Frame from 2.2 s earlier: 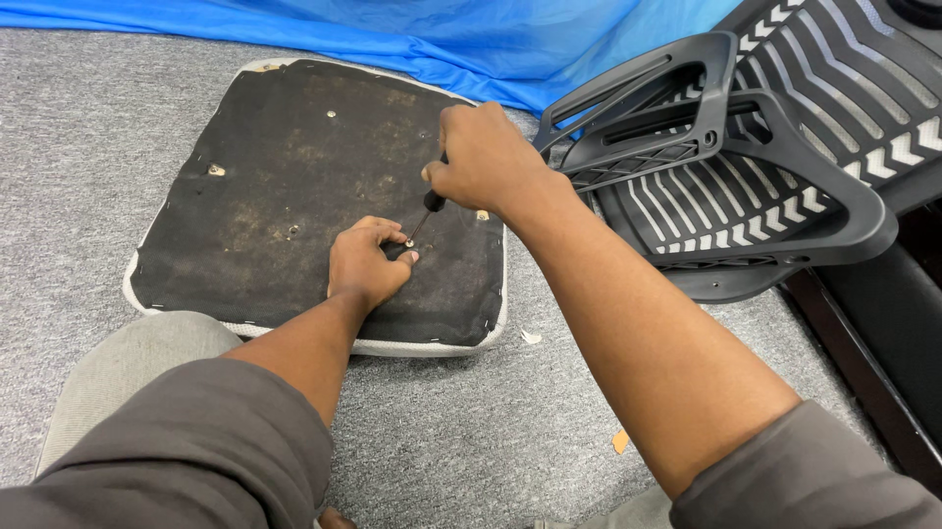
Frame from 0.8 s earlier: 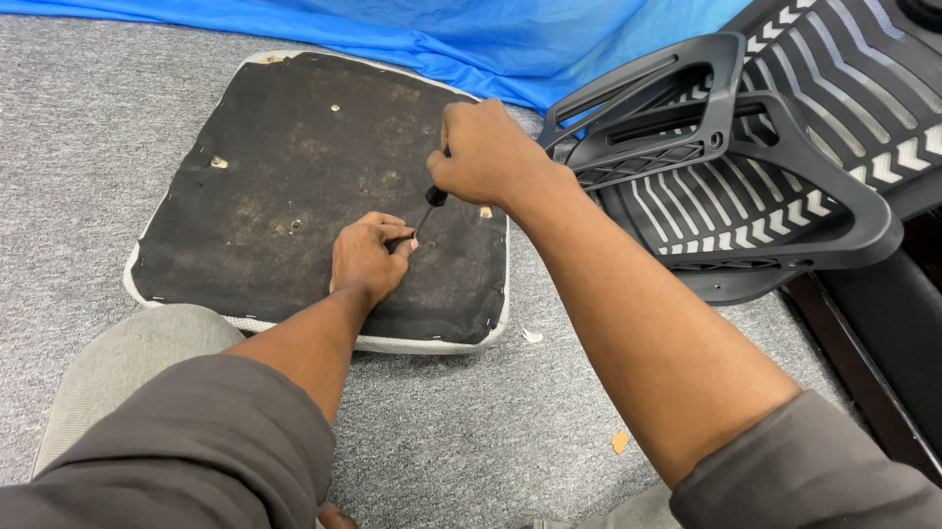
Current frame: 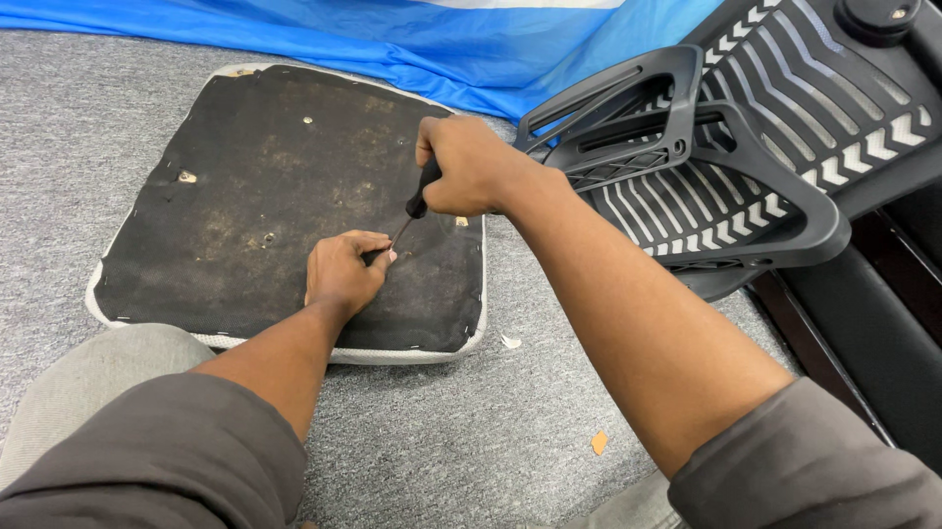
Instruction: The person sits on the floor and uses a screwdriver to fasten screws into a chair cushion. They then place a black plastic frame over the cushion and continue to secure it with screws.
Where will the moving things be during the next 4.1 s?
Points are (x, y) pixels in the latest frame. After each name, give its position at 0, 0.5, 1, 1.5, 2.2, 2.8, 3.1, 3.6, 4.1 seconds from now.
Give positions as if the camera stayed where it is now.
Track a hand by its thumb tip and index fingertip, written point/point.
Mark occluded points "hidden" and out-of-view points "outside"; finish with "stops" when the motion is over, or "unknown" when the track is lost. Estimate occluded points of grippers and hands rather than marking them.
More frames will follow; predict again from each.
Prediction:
right hand: (433, 192)/(434, 162) (419, 188)/(422, 159) (406, 189)/(408, 153) (424, 180)/(432, 154) (390, 169)/(422, 156) (403, 180)/(420, 148) (396, 187)/(445, 182) (396, 180)/(440, 174) (386, 175)/(425, 161)

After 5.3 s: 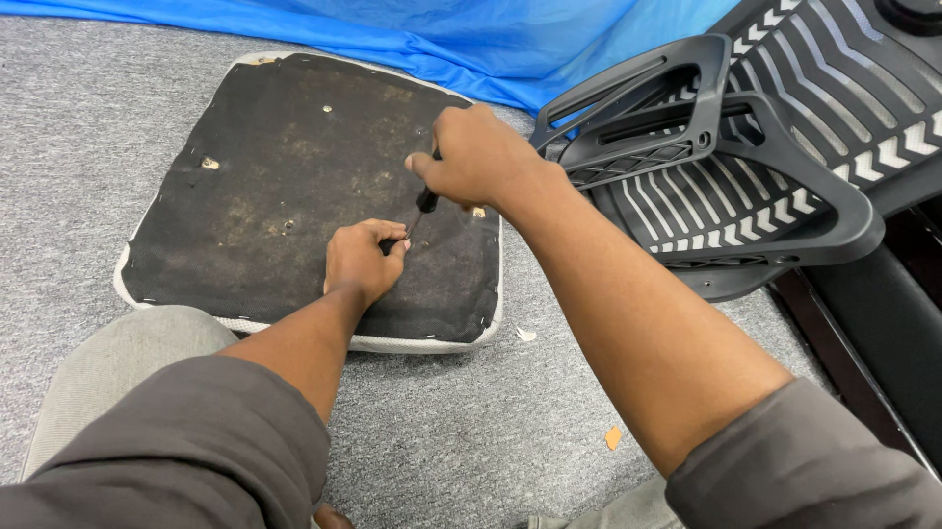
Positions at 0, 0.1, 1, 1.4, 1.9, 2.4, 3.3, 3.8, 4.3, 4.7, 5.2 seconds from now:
right hand: (423, 169)/(456, 182) (426, 174)/(448, 154) (436, 174)/(454, 157) (420, 173)/(451, 159) (429, 177)/(465, 175) (431, 170)/(469, 175) (444, 189)/(463, 166) (419, 170)/(444, 156) (417, 164)/(439, 143) (416, 156)/(442, 167) (420, 168)/(447, 153)

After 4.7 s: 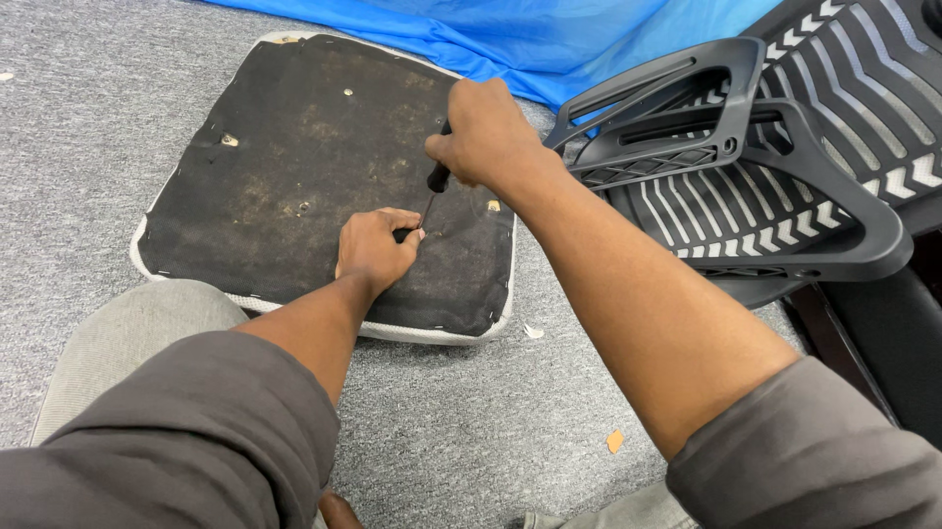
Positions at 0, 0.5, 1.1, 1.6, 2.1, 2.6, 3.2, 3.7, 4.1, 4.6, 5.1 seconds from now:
black-handled screwdriver: (437, 182) (437, 185) (439, 195) (517, 184) (502, 230) (507, 223) (506, 224) (479, 231) (452, 236) (474, 194) (466, 195)
gray chair cushion with black underside: (337, 184) (337, 184) (337, 184) (337, 184) (337, 184) (367, 194) (366, 189) (356, 182) (341, 175) (356, 186) (357, 184)
left hand: (417, 234)/(419, 223) (419, 233)/(419, 221) (419, 236)/(421, 223) (429, 256)/(422, 228) (420, 255)/(366, 209) (370, 220)/(292, 168) (378, 221)/(297, 158) (344, 194)/(286, 118) (356, 175)/(287, 111) (480, 307)/(387, 216) (434, 324)/(383, 217)
right hand: (441, 146)/(466, 158) (444, 158)/(472, 144) (437, 164)/(465, 179) (523, 212)/(549, 205) (506, 263)/(523, 248) (498, 262)/(526, 236) (503, 263)/(517, 264) (469, 275)/(490, 270) (438, 273)/(456, 287) (462, 229)/(489, 248) (463, 234)/(495, 192)

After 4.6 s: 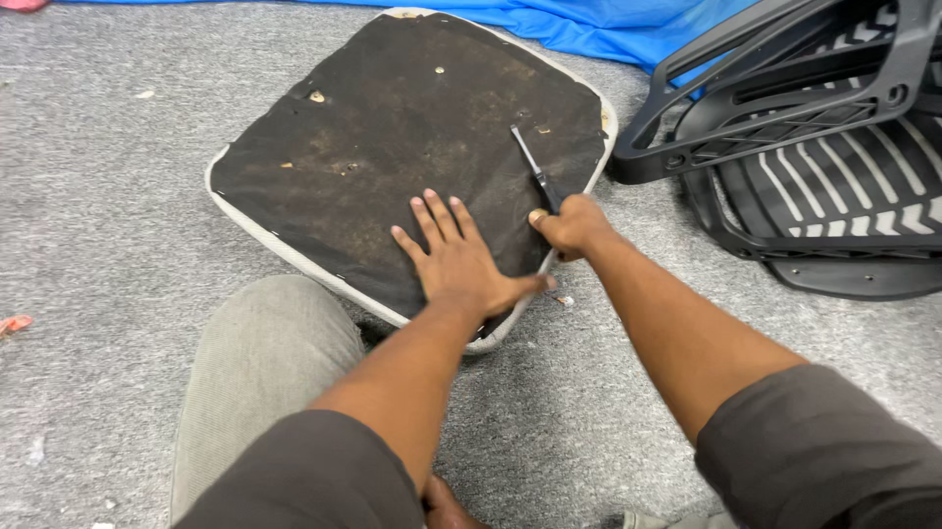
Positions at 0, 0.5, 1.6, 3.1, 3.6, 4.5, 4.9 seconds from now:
black-handled screwdriver: (540, 178) (532, 179) (545, 136) (544, 194) (550, 222) (595, 226) (636, 243)
gray chair cushion with black underside: (415, 168) (417, 165) (410, 135) (410, 173) (411, 182) (404, 181) (424, 182)
left hand: (547, 292)/(451, 203) (500, 311)/(447, 204) (402, 205)/(297, 152) (349, 241)/(263, 163) (341, 249)/(262, 170) (539, 265)/(525, 210) (564, 271)/(545, 215)
right hand: (529, 214)/(558, 234) (530, 220)/(564, 175) (563, 171)/(573, 157) (550, 236)/(564, 229) (553, 265)/(568, 258) (592, 245)/(608, 263) (632, 258)/(640, 288)

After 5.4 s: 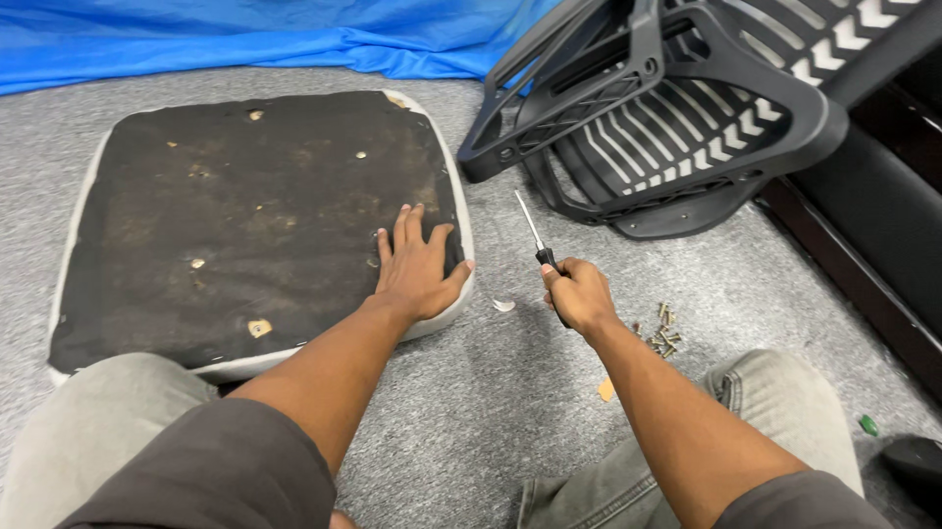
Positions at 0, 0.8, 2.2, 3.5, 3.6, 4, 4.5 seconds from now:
black-handled screwdriver: (545, 256) (639, 303) (520, 240) (383, 215) (382, 216) (377, 213) (393, 208)
left hand: (470, 269)/(448, 229) (550, 302)/(550, 278) (433, 258)/(424, 234) (369, 276)/(350, 240) (369, 275)/(349, 240) (368, 275)/(347, 237) (361, 271)/(350, 236)
right hand: (544, 265)/(545, 282) (635, 333)/(644, 325) (513, 263)/(521, 271) (368, 241)/(370, 247) (371, 240)/(371, 247) (365, 237)/(372, 244) (402, 223)/(405, 209)

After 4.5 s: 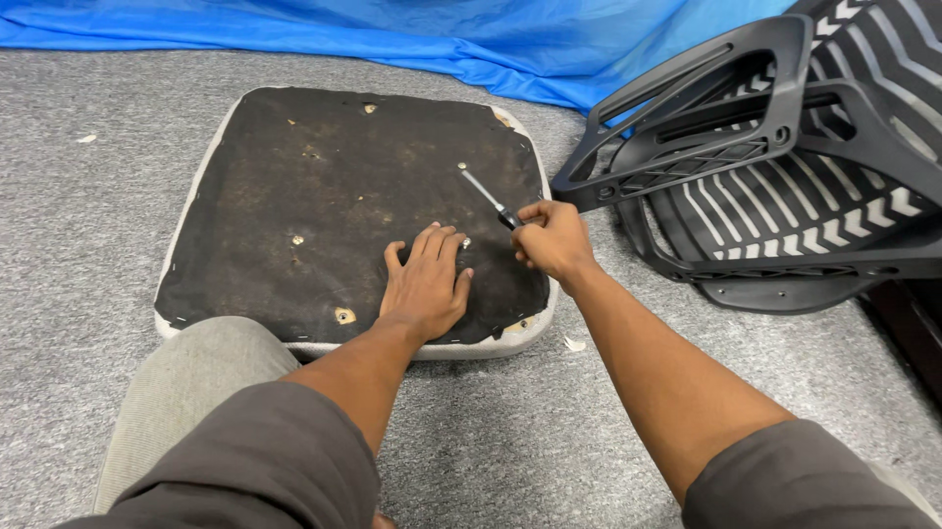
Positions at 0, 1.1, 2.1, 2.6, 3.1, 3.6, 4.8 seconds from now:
black-handled screwdriver: (508, 219) (510, 201) (478, 190) stops
right hand: (516, 235)/(518, 222) (516, 178)/(535, 132) (476, 166)/(493, 118) (468, 162)/(493, 120) (479, 156)/(518, 147) (473, 155)/(486, 125) (497, 159)/(508, 157)

